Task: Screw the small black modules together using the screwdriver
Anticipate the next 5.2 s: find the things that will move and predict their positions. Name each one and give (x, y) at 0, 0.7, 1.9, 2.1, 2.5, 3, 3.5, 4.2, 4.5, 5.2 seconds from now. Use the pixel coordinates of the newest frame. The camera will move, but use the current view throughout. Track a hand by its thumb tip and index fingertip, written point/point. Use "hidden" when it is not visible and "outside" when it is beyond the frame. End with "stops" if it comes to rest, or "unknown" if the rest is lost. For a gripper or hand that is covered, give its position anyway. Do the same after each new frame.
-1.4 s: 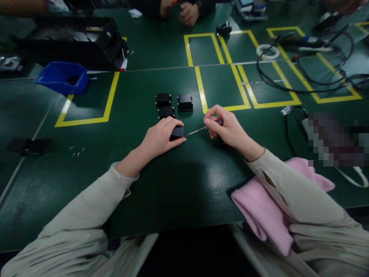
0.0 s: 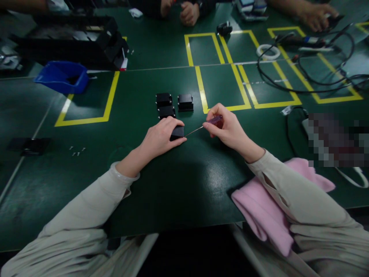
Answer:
right hand: (199, 126)/(210, 122) (202, 119)/(209, 121) stops

